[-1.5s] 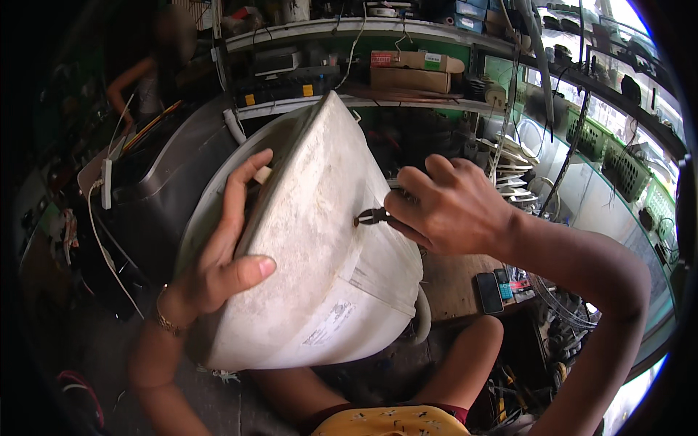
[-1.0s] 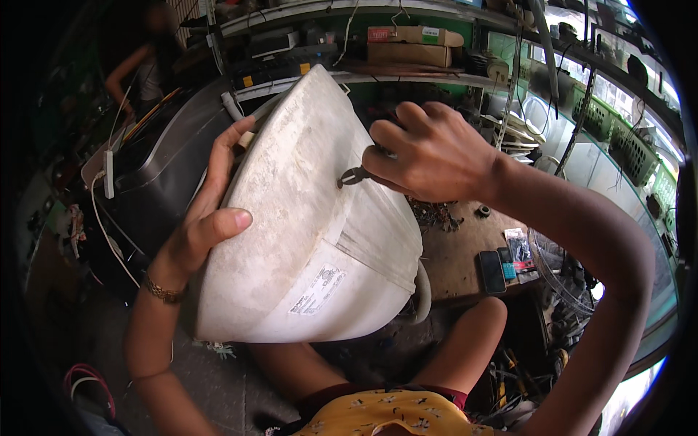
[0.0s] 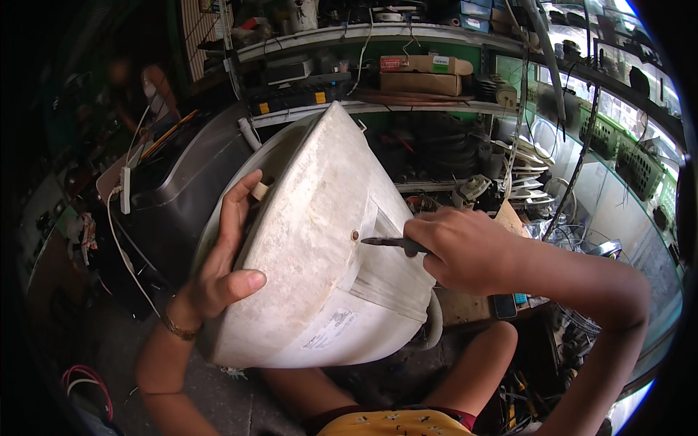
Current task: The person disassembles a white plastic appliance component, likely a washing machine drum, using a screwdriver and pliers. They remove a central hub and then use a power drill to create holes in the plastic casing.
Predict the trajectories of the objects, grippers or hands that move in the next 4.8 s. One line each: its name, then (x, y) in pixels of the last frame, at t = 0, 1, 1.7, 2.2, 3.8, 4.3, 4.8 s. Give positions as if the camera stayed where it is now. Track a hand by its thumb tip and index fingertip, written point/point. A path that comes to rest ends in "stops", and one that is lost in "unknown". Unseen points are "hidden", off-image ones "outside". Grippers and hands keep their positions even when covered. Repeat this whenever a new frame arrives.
white plastic tub: (316, 249) (311, 250) (308, 256) (299, 255) (308, 255) (324, 252) (327, 257)
teal-handled pliers: (401, 244) (398, 283) (388, 312) (377, 301) (382, 279) (480, 243) (471, 283)
left hand: (260, 279)/(255, 172) (250, 306)/(248, 189) (242, 340)/(240, 216) (251, 335)/(253, 208) (242, 321)/(241, 198) (241, 302)/(227, 195) (289, 349)/(294, 333)
right hand: (431, 255)/(421, 244) (414, 279)/(395, 302) (393, 287)/(395, 323) (394, 290)/(406, 328) (378, 269)/(406, 311) (472, 260)/(478, 259) (537, 314)/(538, 305)

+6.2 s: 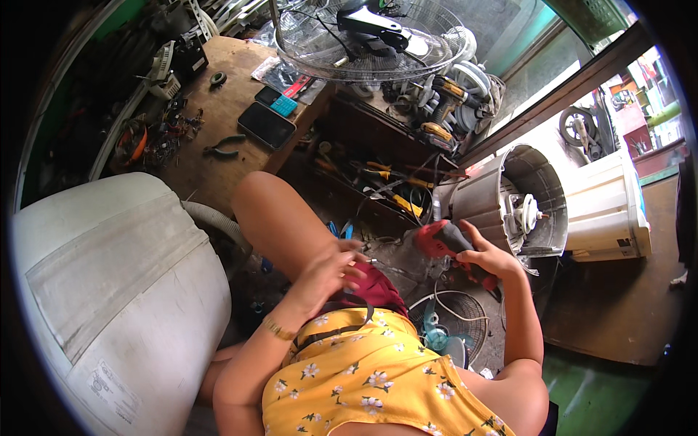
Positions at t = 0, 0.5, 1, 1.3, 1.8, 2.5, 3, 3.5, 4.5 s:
red power drill: (449, 244) (327, 235) (197, 232) (202, 212) (271, 209) (288, 162) (365, 73) (524, 58) (96, 198)
left hand: (348, 256)/(362, 250) (295, 198)/(343, 199) (153, 178)/(215, 135) (149, 171)/(208, 136) (209, 171)/(286, 166) (280, 213)/(258, 170) outside (302, 392)/(253, 360) unknown
right hand: (459, 260)/(463, 223) (448, 215)/(442, 202) (415, 232)/(418, 229) (423, 261)/(426, 274) (475, 360)/(478, 355) (333, 240)/(326, 182) (465, 207)/(431, 159) (569, 192)/(524, 143) (222, 244)/(142, 205)

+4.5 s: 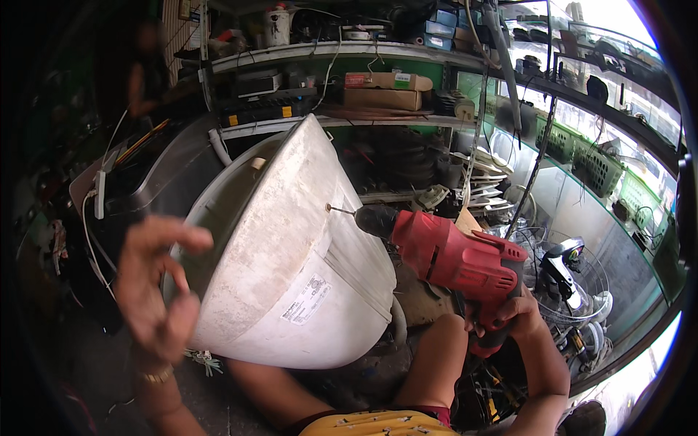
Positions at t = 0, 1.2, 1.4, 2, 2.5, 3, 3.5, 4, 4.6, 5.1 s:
red power drill: (458, 259) (458, 235) (460, 236) (463, 234) (469, 233) (465, 230) (464, 228) (453, 226) (470, 229) (464, 227)
left hand: (194, 300)/(183, 227) (288, 129)/(316, 120) (291, 128)/(318, 122) (314, 124)/(325, 119) (317, 130)/(331, 124) (309, 128)/(321, 126) (308, 126)/(321, 125) (299, 125)/(312, 126) (314, 124)/(327, 126) (309, 125)/(321, 127)
right hand: (507, 318)/(472, 284) (509, 277)/(472, 265) (514, 280)/(477, 266) (519, 275)/(484, 266) (525, 279)/(495, 264) (521, 277)/(491, 259) (522, 272)/(491, 256) (515, 268)/(483, 253) (527, 273)/(496, 257) (523, 271)/(493, 255)

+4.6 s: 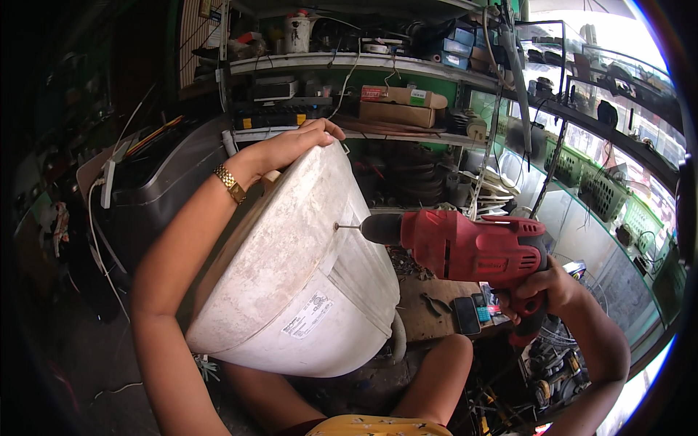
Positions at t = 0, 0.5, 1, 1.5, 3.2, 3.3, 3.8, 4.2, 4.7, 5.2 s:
white plastic tub: (300, 270) (295, 268) (300, 261) (297, 268) (304, 265) (304, 267) (318, 272) (321, 267) (330, 245) (330, 245)
red power drill: (474, 251) (469, 248) (469, 247) (467, 249) (462, 262) (457, 265) (548, 373) (496, 390) (486, 387) (485, 385)
left hand: (331, 137)/(342, 140) (325, 139)/(336, 141) (327, 138)/(337, 140) (325, 139)/(336, 141) (328, 140)/(335, 139) (321, 137)/(329, 138) (314, 132)/(323, 134) (313, 129)/(324, 134) (355, 120)/(373, 96) (478, 290)/(492, 281)
right hand: (527, 295)/(498, 278) (523, 293)/(495, 277) (527, 293)/(501, 280) (525, 292)/(498, 277) (515, 310)/(486, 288) (511, 315)/(482, 291) (537, 413)/(548, 382) (497, 414)/(499, 393) (491, 412)/(491, 391) (636, 179)/(644, 162)

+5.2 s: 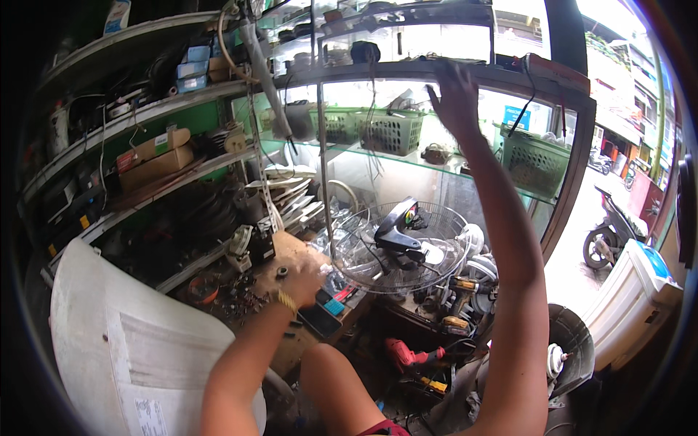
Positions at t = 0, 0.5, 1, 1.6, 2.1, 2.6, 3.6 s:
black smartphone: (318, 319) (318, 319) (304, 310) (309, 304) (270, 263) (274, 284) (309, 270)
folded white paper: hidden (449, 61) (445, 46) (462, 28) (326, 152) (298, 274) (290, 278)
left hand: (308, 294)/(317, 277) (329, 335)/(345, 326) (330, 331)/(343, 326) (318, 314)/(328, 292) (281, 284)/(262, 242) (286, 302)/(269, 263) (327, 288)/(332, 270)
right hand: (424, 90)/(428, 67) (442, 60)/(453, 55) (454, 44)/(462, 47) (469, 29)/(472, 30) (344, 161)/(346, 152) (311, 273)/(305, 269) (336, 282)/(329, 282)

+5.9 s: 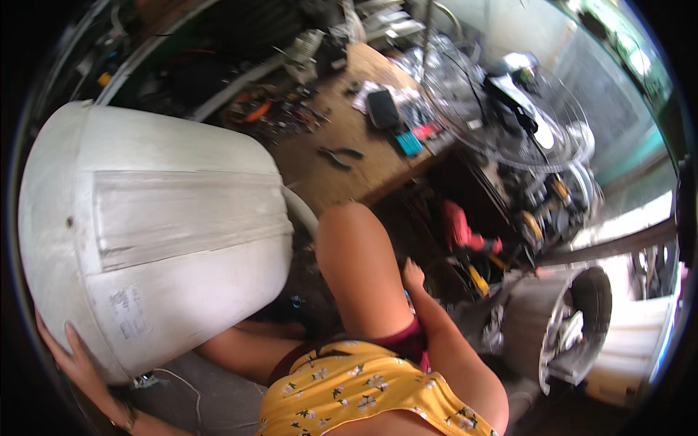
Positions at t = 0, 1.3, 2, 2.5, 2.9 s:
white plastic tub: (158, 229) (120, 268) (120, 268) (120, 268) (122, 251)

